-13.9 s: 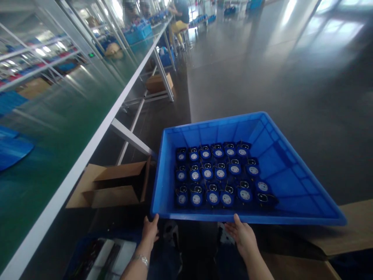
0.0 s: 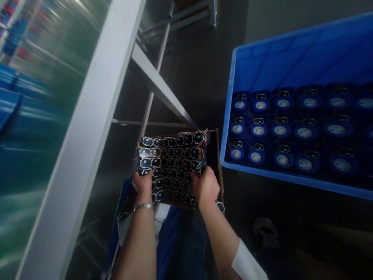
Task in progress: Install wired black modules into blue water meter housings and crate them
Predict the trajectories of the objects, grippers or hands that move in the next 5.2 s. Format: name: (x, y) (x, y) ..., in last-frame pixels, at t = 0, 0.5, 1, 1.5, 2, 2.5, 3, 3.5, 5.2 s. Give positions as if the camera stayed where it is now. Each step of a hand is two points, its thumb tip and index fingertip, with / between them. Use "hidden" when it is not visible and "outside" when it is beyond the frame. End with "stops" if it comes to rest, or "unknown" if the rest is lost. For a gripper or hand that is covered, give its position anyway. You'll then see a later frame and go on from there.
batch of wired black modules: (173, 167) (171, 166) (182, 169) (215, 202) hidden hidden hidden hidden outside
flat brown cardboard sheet: (173, 171) (173, 171) (183, 174) (213, 203) hidden hidden hidden hidden outside
right hand: (195, 173)/(204, 172) (197, 169)/(209, 167) (215, 171)/(228, 169) (262, 204)/(276, 198) unknown

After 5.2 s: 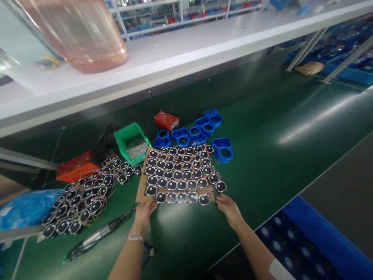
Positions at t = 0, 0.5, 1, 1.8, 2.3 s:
batch of wired black modules: (180, 174) (185, 173) (187, 168) (197, 180) (186, 175)
flat brown cardboard sheet: (175, 177) (176, 185) (167, 194) (159, 237) (309, 165)
left hand: (151, 196)/(153, 196) (149, 199)/(149, 200) (130, 202)/(129, 203) unknown
right hand: (219, 199)/(220, 193) (218, 202)/(219, 188) (221, 197)/(221, 186) (271, 270)/(259, 253) (371, 227)/(351, 221)

